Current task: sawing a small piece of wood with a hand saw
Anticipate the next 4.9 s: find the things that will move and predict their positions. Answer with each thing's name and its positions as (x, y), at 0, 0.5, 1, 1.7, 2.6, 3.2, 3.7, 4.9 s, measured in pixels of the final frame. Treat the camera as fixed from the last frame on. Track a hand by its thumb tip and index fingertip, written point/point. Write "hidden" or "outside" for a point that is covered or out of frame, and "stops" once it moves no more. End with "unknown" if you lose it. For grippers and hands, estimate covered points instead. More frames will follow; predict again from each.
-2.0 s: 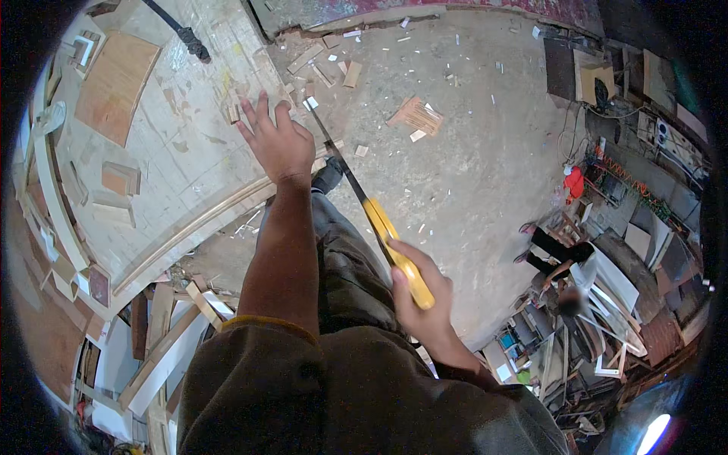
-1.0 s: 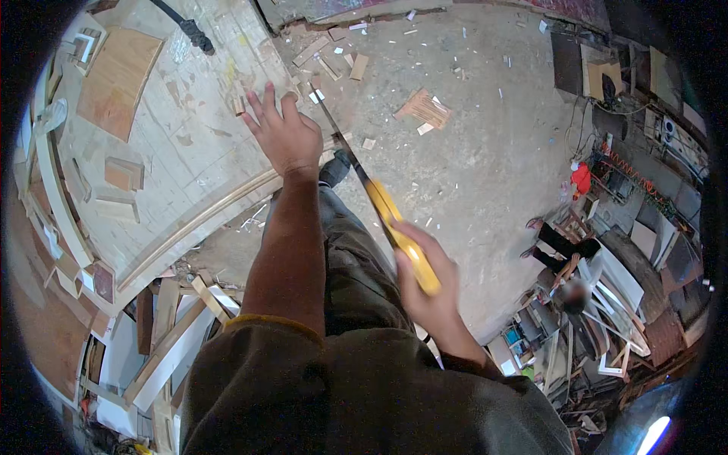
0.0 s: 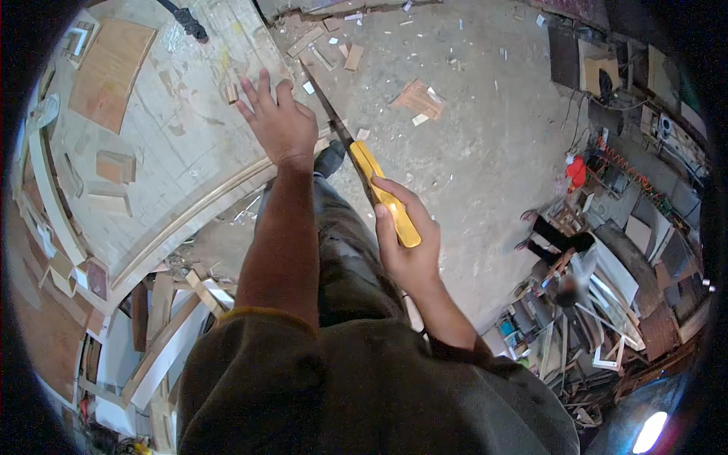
hand saw with yellow handle: (359, 152) (364, 159) (371, 185) (371, 188) (373, 168) (361, 162) (368, 182) (369, 203)
right hand: (386, 221)/(389, 192) (383, 219)/(385, 192) (395, 251)/(397, 219) (392, 258)/(395, 229) (381, 254)/(392, 214) (364, 250)/(375, 209) (373, 264)/(383, 228) (392, 270)/(398, 246)

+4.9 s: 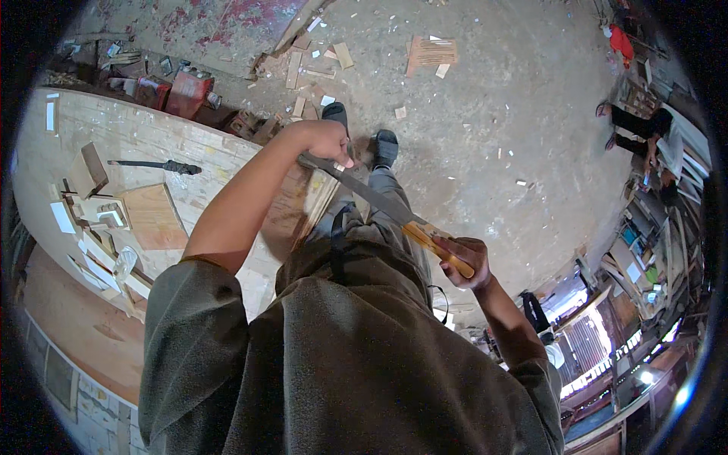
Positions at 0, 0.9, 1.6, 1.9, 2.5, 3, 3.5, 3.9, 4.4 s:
hand saw with yellow handle: (396, 213) (397, 213) (397, 200) (397, 200) (407, 206) (421, 203) (356, 194) (353, 189) (353, 187)
small wooden stick: (338, 166) (311, 194) (323, 172) (318, 168) (305, 165) (313, 176) (312, 162) (320, 162) (320, 162)
left hand: (348, 171)/(335, 161) (326, 191)/(302, 178) (330, 176)/(318, 175) (317, 182)/(311, 179) (311, 178)/(300, 179) (322, 179)/(308, 178) (323, 193)/(312, 178) stops
right hand: (439, 263)/(437, 240) (440, 256)/(437, 228) (447, 239)/(440, 222) (453, 239)/(446, 225) (473, 242)/(462, 230) (490, 252)/(476, 237) (418, 224)/(404, 212) (409, 217)/(395, 205) (411, 213)/(398, 202)

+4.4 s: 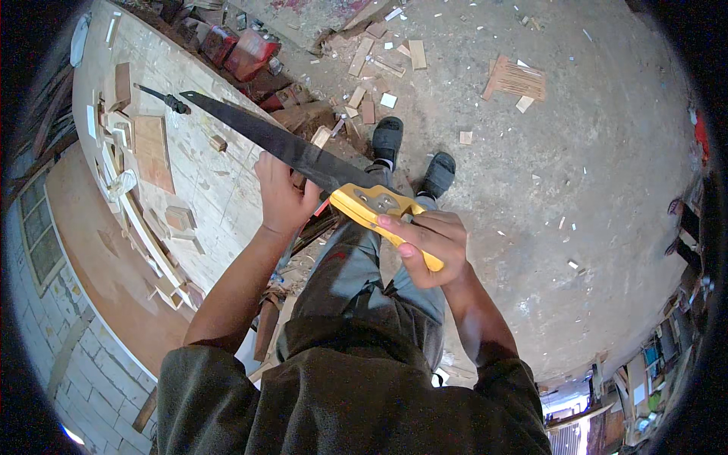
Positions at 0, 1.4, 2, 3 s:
hand saw with yellow handle: (322, 172) (525, 271) (320, 179) (357, 177)
small wooden stick: (318, 140) (312, 147) (323, 137) (316, 162)
left hand: (313, 174)/(303, 153) (317, 159)/(302, 152) (318, 174)/(303, 156) (323, 168)/(307, 157)
right hand: (400, 243)/(384, 218) (536, 353)/(538, 326) (392, 261)/(377, 233) (426, 239)/(415, 220)

